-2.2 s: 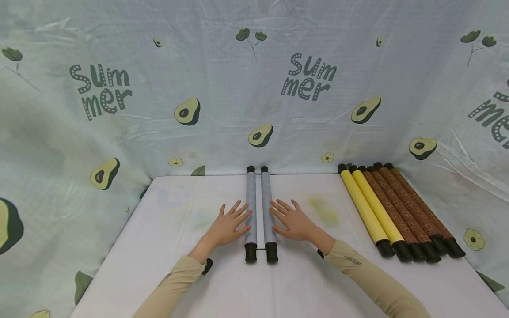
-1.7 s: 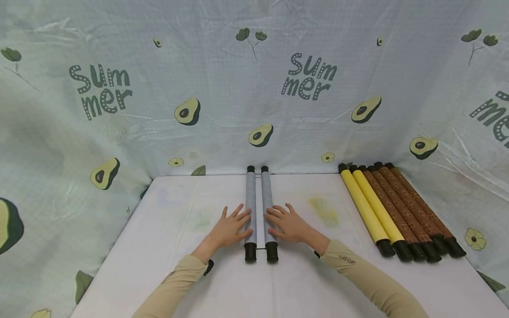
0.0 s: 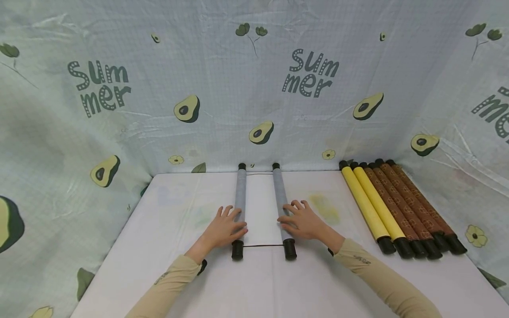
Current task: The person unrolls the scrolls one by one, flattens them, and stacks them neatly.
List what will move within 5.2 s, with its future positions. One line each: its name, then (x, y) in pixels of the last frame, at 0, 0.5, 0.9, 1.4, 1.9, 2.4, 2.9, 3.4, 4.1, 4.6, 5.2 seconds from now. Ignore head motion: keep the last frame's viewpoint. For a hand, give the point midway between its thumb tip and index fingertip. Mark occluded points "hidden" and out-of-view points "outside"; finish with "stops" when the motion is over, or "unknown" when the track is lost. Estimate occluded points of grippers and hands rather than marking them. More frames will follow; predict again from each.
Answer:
left hand: (243, 229) (238, 225) (235, 229) (231, 231) (227, 229) (219, 233) (214, 229) (209, 235) (203, 233) (194, 237) (187, 233)
right hand: (277, 223) (282, 221) (283, 223) (289, 224) (293, 221) (299, 225) (302, 223) (307, 227) (316, 225) (322, 227) (329, 227)

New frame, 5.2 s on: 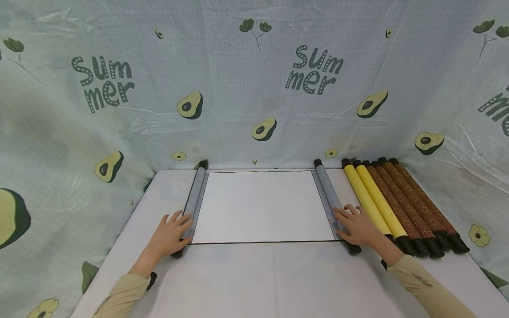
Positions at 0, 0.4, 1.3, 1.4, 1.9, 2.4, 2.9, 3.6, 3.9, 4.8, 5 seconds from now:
left hand: (190, 229) (184, 232) (185, 232) (185, 231) (190, 229) (202, 229) (211, 235) (224, 245) stops
right hand: (331, 225) (332, 227) (333, 227) (333, 227) (339, 222) (352, 213) (359, 207) (364, 208) stops

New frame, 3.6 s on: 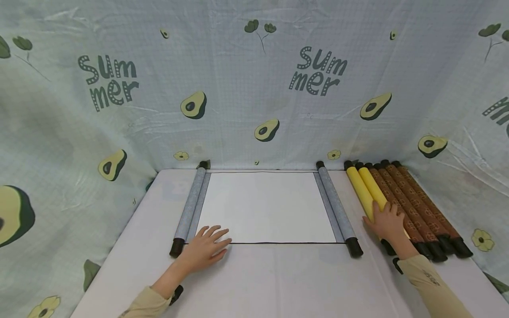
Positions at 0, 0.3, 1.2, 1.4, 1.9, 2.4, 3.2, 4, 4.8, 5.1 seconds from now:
yellow scroll: (375, 204) (375, 204) (374, 204) (373, 203) (369, 203) (360, 199) (336, 201) (305, 206) (284, 215) (283, 217)
right hand: (366, 210) (369, 210) (369, 212) (369, 212) (364, 210) (357, 207) (332, 209) (301, 212) (287, 223) (286, 226)

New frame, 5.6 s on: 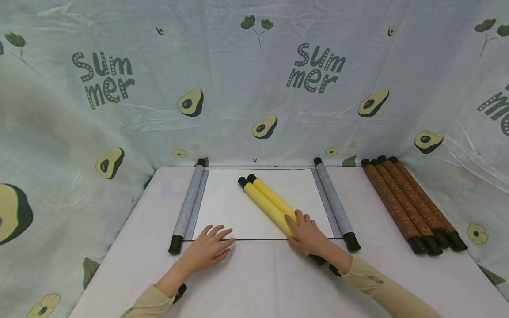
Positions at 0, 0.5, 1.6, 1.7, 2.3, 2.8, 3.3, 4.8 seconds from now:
yellow scroll: (282, 214) (281, 214) (281, 214) (281, 214) (281, 214) (281, 214) (280, 216) (270, 211)
left hand: (229, 245) (232, 244) (249, 222) (250, 222) (253, 215) (259, 212) (261, 212) (259, 202)
right hand: (283, 227) (287, 224) (289, 204) (288, 203) (285, 200) (285, 201) (282, 206) (273, 205)

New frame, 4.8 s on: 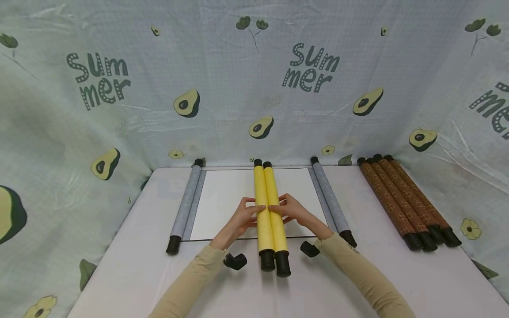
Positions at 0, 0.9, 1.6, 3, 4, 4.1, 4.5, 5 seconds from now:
left hand: (257, 202) (253, 199) (244, 191) (247, 199) (247, 202) stops
right hand: (270, 204) (274, 201) (280, 191) (279, 202) (282, 206) stops

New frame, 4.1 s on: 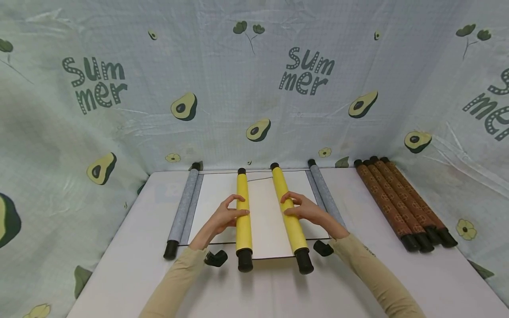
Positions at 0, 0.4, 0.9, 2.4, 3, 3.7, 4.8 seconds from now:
left hand: (243, 206) (242, 206) (241, 206) (239, 210) (238, 211) (234, 211) (228, 211)
right hand: (280, 208) (281, 207) (280, 208) (288, 208) (287, 209) (290, 208) (293, 208)

